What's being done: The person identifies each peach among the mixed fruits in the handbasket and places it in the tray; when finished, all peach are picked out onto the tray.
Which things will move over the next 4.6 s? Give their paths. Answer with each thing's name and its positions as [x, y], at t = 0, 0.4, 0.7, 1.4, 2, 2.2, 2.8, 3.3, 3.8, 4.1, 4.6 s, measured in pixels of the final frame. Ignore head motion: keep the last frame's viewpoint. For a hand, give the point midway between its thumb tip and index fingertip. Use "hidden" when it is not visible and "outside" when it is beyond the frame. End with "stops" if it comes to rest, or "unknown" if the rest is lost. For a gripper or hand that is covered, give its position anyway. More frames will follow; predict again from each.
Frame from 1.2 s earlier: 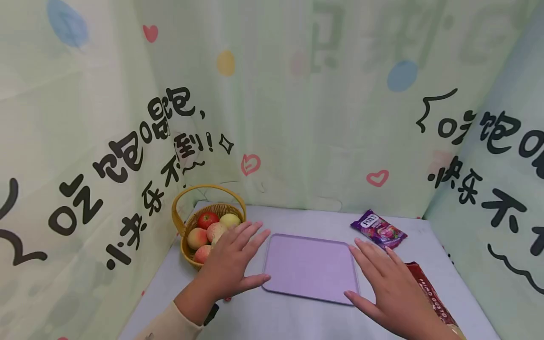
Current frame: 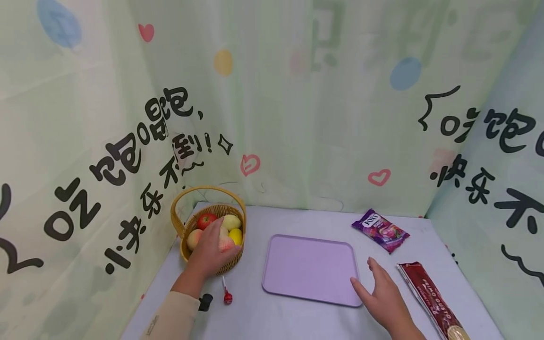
pink-blushed peach: [224, 246] [224, 246] [224, 246] [225, 246] [225, 246] [225, 246] [223, 246] [222, 244] [231, 240] [243, 239] [265, 238]
left hand: [241, 230] [238, 233] [238, 238] [239, 241] [240, 242] [240, 242] [239, 242] [237, 241] [246, 235] [258, 233] [281, 234]
right hand: [364, 265] [365, 273] [364, 279] [360, 290] [366, 291] stops

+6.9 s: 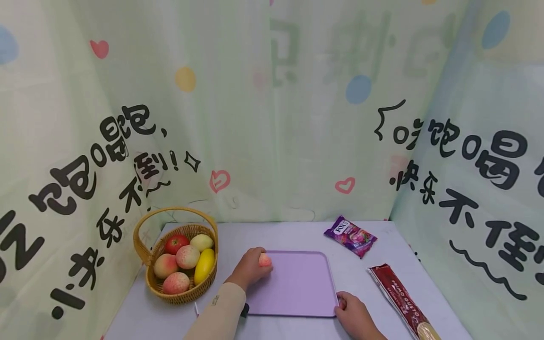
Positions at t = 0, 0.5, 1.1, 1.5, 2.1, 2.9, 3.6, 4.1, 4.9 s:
pink-blushed peach: [263, 262] [258, 266] [254, 273] [249, 285] stops
left hand: [277, 258] [273, 259] [275, 262] [276, 266] [274, 267] [252, 250] [237, 237] [229, 236] [214, 236]

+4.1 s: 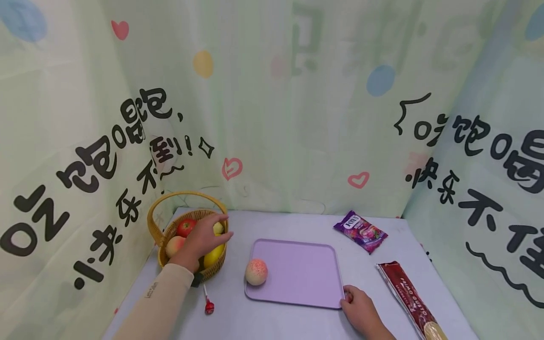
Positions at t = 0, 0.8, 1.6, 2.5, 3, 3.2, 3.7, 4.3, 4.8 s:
left hand: [239, 224] [225, 223] [218, 225] [217, 234] [216, 239] [216, 240] [215, 240] [214, 237] [215, 233]

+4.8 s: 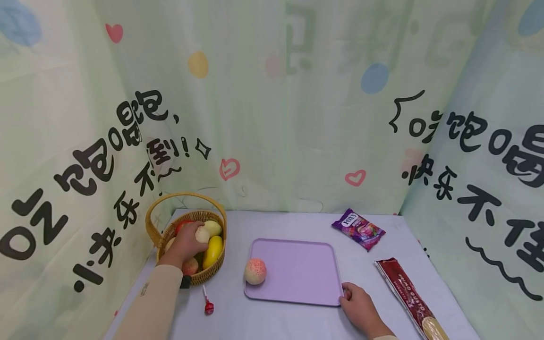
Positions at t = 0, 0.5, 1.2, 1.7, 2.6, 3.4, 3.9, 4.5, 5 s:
pale cream and pink peach: [201, 235] [197, 234] [198, 239] [203, 239] [223, 248] [243, 246] [254, 247] [267, 247] [275, 247]
left hand: [215, 233] [212, 232] [212, 235] [217, 236] [237, 245] [257, 245] [266, 244] [280, 244] [288, 243]

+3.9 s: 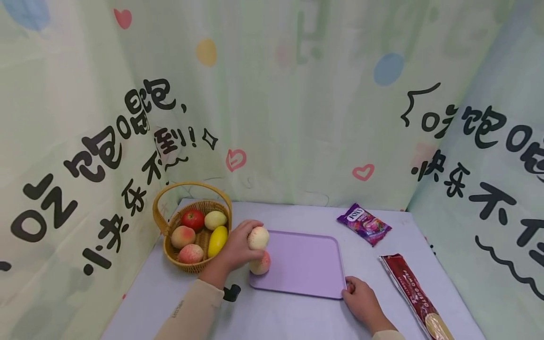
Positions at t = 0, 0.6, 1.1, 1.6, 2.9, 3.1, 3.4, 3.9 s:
pale cream and pink peach: [258, 239] [271, 239] [280, 240] [286, 239] [293, 244] [293, 244] [294, 245] [297, 247]
left hand: [271, 236] [285, 237] [292, 236] [298, 236] [306, 239] [306, 240] [307, 242] [309, 243]

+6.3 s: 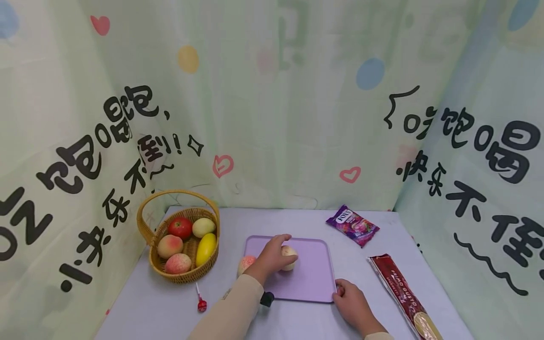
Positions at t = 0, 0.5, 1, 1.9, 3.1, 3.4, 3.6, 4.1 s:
left hand: [301, 245] [302, 246] [303, 250] [294, 262] [271, 264] [262, 260] [256, 258] [239, 251]

